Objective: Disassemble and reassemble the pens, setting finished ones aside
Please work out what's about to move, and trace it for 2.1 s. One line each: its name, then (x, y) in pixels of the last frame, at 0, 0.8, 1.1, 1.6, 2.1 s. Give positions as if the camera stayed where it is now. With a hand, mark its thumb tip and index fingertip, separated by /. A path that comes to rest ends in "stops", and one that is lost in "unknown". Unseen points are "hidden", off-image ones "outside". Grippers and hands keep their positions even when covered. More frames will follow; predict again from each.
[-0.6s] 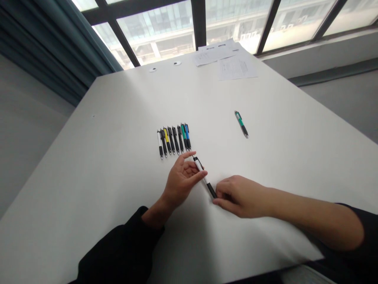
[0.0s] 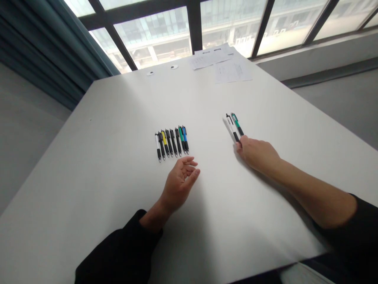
left hand: (198, 170)/(193, 160) (201, 174)/(199, 168) (201, 174)/(197, 168) (196, 151)/(195, 148) (190, 149)/(185, 149)

